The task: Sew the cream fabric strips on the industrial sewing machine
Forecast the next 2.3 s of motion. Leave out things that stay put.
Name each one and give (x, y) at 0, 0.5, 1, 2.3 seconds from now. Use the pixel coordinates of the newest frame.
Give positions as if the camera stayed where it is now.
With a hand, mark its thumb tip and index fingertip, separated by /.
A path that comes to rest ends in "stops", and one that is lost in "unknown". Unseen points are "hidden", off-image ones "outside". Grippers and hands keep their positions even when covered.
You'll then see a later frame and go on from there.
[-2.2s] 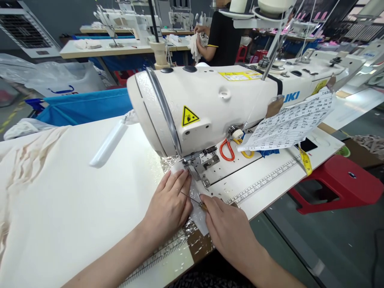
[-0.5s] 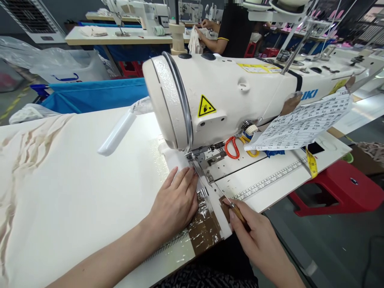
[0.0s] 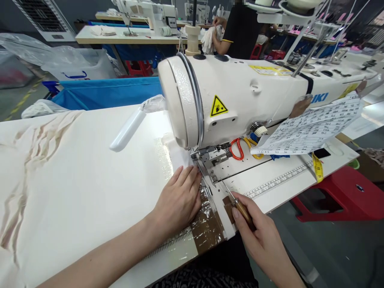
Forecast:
wooden-handled awl: (236, 202) (209, 205) (197, 188) (196, 208)
cream fabric strip: (183, 162) (174, 154) (173, 152) (166, 134)
left hand: (200, 192)/(202, 173) (196, 182)/(197, 167) (194, 179)/(198, 167) outside
right hand: (235, 210)/(229, 193) (205, 203)/(197, 196) (201, 195)/(196, 186) (197, 220)/(196, 200)

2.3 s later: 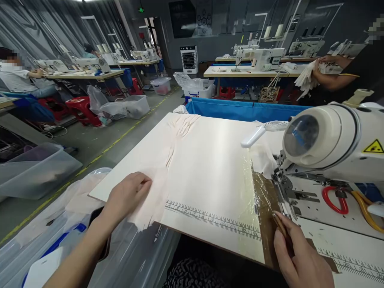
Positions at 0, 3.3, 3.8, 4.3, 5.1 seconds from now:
wooden-handled awl: (277, 219) hidden hidden hidden (320, 285)
cream fabric strip: (150, 196) (305, 250) (307, 247) (304, 238) (291, 240)
left hand: (152, 181)/(149, 187) (282, 203)/(284, 193) (283, 207)/(283, 193) (284, 206)/(284, 193) (274, 199)/(280, 190)

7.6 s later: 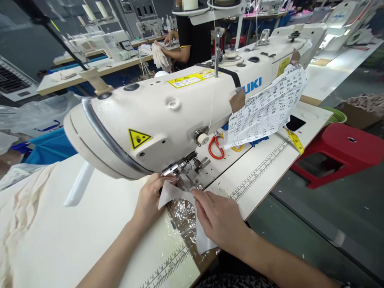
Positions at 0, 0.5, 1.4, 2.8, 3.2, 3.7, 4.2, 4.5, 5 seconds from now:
wooden-handled awl: (194, 189) (192, 186) (193, 185) (230, 231) (227, 226) (212, 213) (203, 203) (198, 200) (194, 205)
cream fabric strip: (189, 200) (183, 197) (185, 202) (215, 241) (212, 246) (201, 238) (197, 231) (192, 230) (186, 227)
left hand: (171, 186)/(176, 182) (173, 183)/(174, 179) (173, 184)/(177, 183) (171, 200)/(183, 182) (173, 195)/(183, 182) (169, 193)/(181, 182) (170, 194)/(179, 184) stops
right hand: (198, 202)/(191, 193) (195, 199)/(189, 191) (196, 198)/(191, 189) (225, 248)/(215, 242) (222, 237)/(214, 233) (211, 224)/(202, 221) (202, 212)/(194, 208) (197, 209)/(191, 207) (195, 213)/(187, 209)

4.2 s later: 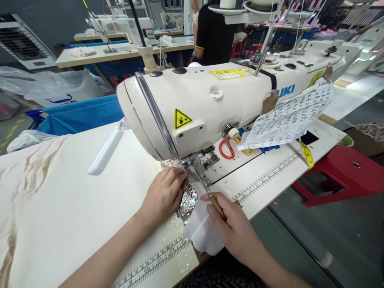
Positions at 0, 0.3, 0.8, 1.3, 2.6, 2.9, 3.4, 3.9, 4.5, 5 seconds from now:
wooden-handled awl: (211, 197) (207, 193) (204, 197) (193, 248) (201, 184) (200, 184) (200, 184) (206, 197) (223, 234) (219, 223)
cream fabric strip: (203, 222) (199, 220) (193, 216) (185, 218) (188, 194) (189, 195) (188, 195) (194, 206) (204, 228) (206, 222)
left hand: (180, 183)/(189, 176) (181, 185)/(190, 179) (182, 184)/(188, 174) (184, 173)/(186, 175) (183, 173)/(184, 173) (183, 174)/(185, 173) (181, 173)/(181, 174) (182, 180)/(192, 178) (186, 193)/(193, 178) (188, 193)/(190, 174)
right hand: (210, 205)/(202, 201) (206, 202)/(199, 199) (205, 204)/(196, 200) (208, 248)/(186, 243) (205, 193)/(198, 186) (204, 192)/(198, 186) (205, 192)/(199, 187) (213, 207)/(206, 197) (233, 237)/(216, 223) (228, 226)/(213, 216)

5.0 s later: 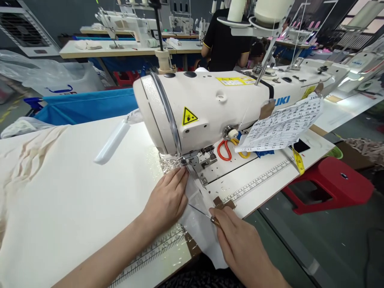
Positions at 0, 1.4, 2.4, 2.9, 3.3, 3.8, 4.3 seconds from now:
wooden-handled awl: (213, 219) (198, 199) (223, 201) (224, 201) (224, 200) (198, 196) (191, 184)
cream fabric strip: (200, 218) (191, 200) (195, 191) (188, 179) (171, 165) (166, 160) (164, 157)
left hand: (185, 190)/(188, 172) (182, 185)/(186, 170) (190, 193)/(192, 177) (190, 196)/(192, 178) (190, 196)/(191, 177) (185, 186)/(185, 171) (183, 184)/(187, 171)
right hand: (221, 222)/(208, 213) (206, 204)/(196, 195) (224, 205)/(215, 200) (224, 204)/(214, 200) (222, 204)/(217, 192) (202, 206)/(190, 188) (197, 195)/(189, 183)

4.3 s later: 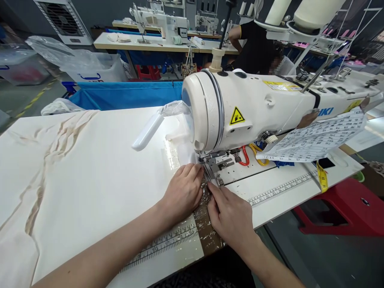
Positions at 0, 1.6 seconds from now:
wooden-handled awl: (210, 183) (215, 208)
left hand: (202, 182)/(205, 169) outside
right hand: (215, 195)/(207, 182) (210, 222)/(208, 208)

